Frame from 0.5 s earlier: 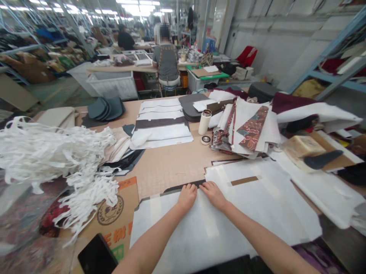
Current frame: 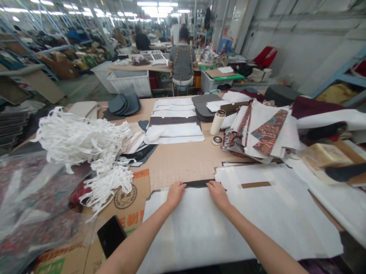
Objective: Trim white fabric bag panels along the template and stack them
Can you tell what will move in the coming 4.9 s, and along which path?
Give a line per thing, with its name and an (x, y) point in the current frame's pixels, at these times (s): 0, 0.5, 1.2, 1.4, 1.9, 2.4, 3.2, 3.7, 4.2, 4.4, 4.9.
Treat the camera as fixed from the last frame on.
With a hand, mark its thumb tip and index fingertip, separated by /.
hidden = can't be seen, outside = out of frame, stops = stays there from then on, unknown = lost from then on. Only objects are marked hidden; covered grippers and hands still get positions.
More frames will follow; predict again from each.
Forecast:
white fabric panel with black edge strip: (196, 228) (191, 228) (186, 228) stops
left hand: (183, 190)/(186, 187) (184, 194)/(187, 189) (163, 191)/(165, 190) (163, 194)/(165, 192) (162, 198)/(165, 194) (157, 197)/(160, 195) (150, 197)/(151, 195) (148, 201)/(150, 201) (148, 204)/(151, 199) (147, 207)/(150, 200) (147, 204)/(150, 201)
right hand: (210, 187)/(206, 185) (193, 194)/(188, 189) (175, 191)/(172, 189) (173, 193)/(169, 191) (172, 196)/(167, 194) (167, 196)/(164, 194) (161, 189)/(160, 191) (156, 197)/(152, 196) (158, 199)/(150, 196) (157, 199)/(149, 194) (158, 193)/(154, 191)

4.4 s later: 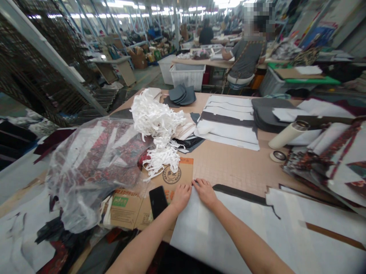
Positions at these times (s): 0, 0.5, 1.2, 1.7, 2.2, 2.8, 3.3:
left hand: (188, 191)/(191, 187) (189, 188)/(190, 187) (194, 182)/(194, 182) (191, 188)/(193, 185) (191, 188)/(193, 185) (190, 186)/(192, 188) (193, 183)/(195, 185)
right hand: (197, 188)/(192, 181) (199, 183)/(196, 180) (198, 181)/(196, 182) (196, 184)/(194, 182) (197, 187)/(192, 182) (199, 184)/(194, 180) (197, 187)/(194, 185)

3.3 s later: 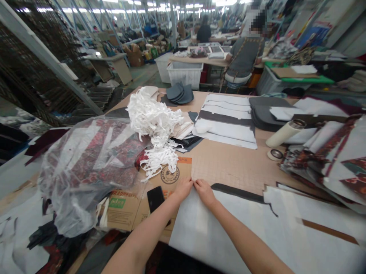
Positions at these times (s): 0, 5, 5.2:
white fabric panel with black edge strip: (221, 230) (223, 125) (223, 125)
left hand: (191, 183)/(193, 184) (218, 238)/(216, 225) (216, 208)/(216, 207)
right hand: (195, 186)/(193, 185) outside outside

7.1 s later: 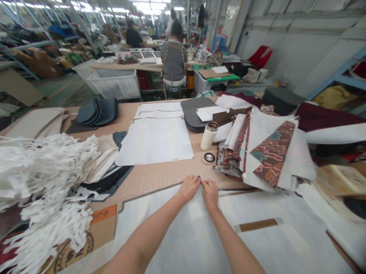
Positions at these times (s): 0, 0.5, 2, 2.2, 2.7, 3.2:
left hand: (198, 185)/(201, 180) (197, 186)/(200, 182) (200, 185)/(203, 182) (200, 185)/(204, 182) (201, 187)/(204, 185) (178, 181)/(179, 179)

